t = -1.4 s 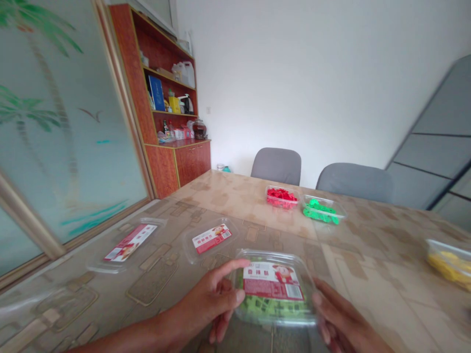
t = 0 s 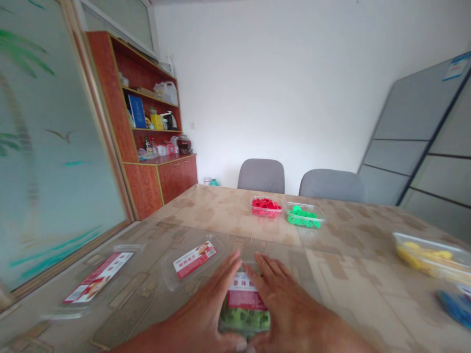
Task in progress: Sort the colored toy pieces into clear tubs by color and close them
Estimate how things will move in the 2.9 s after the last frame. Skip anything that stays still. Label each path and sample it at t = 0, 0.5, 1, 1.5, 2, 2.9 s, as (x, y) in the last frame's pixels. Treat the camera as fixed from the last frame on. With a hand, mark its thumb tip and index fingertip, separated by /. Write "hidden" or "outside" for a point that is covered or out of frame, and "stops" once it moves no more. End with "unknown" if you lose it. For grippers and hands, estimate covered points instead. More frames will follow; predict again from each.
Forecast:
lidded clear tub of light green toy pieces: (247, 302) (311, 260) (362, 246) (367, 244) stops
left hand: (232, 338)/(239, 261) (232, 317)/(246, 267) (235, 324)/(258, 283) (209, 338)/(236, 302) (205, 278)/(221, 257) (268, 263)/(278, 247)
right hand: outside/(245, 266) (323, 282)/(304, 242) (375, 257)/(357, 233) (384, 258)/(368, 236) (297, 243)/(286, 235) (310, 212)/(313, 209)

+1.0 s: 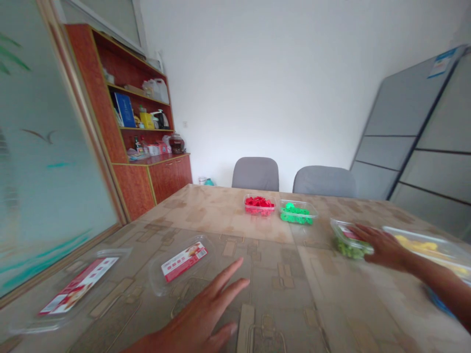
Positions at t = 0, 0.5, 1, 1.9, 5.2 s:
clear tub of bright green toy pieces: (297, 213) (297, 213) (297, 213) (295, 214) (233, 326)
clear lid with red and white label: (78, 286) (78, 286) (78, 286) (78, 286) (224, 310)
left hand: (223, 328)/(247, 284) (195, 345)/(224, 305) (193, 282)/(209, 259) (258, 262)/(269, 246) (211, 257)/(218, 269)
right hand: (365, 252)/(348, 228) (374, 252)/(358, 231) (289, 241)/(278, 233) (302, 210)/(305, 206) (272, 284)/(263, 265)

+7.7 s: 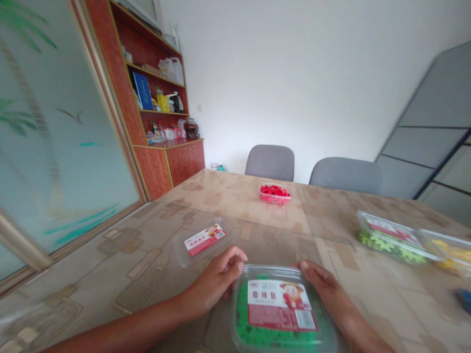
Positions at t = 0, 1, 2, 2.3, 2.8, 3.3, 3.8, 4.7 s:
clear tub of bright green toy pieces: (281, 316) (282, 320) (279, 303) (275, 303) (329, 272) (396, 270) (399, 265) (399, 263)
clear lid with red and white label: (280, 305) (281, 307) (279, 291) (276, 293) (330, 265) (399, 261) (403, 257) (402, 254)
left hand: (246, 263)/(245, 268) outside/(267, 276) (262, 329)/(263, 259) (246, 267)/(248, 240) (243, 271)/(253, 250) (247, 276)/(258, 256) (247, 281)/(260, 262) (268, 230)/(275, 212)

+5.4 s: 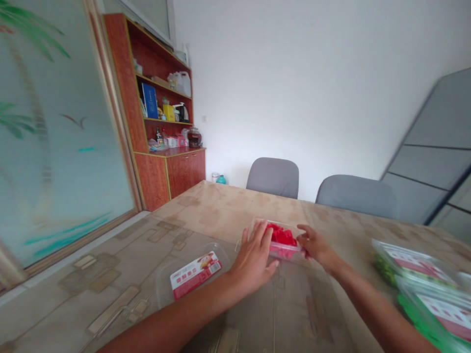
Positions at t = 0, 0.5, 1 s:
clear tub of red toy pieces: (280, 241) outside outside
left hand: (273, 264)/(274, 232) outside/(290, 336) (197, 299)/(212, 247)
right hand: (296, 236)/(295, 229) outside/(306, 303) (322, 327)/(311, 297)

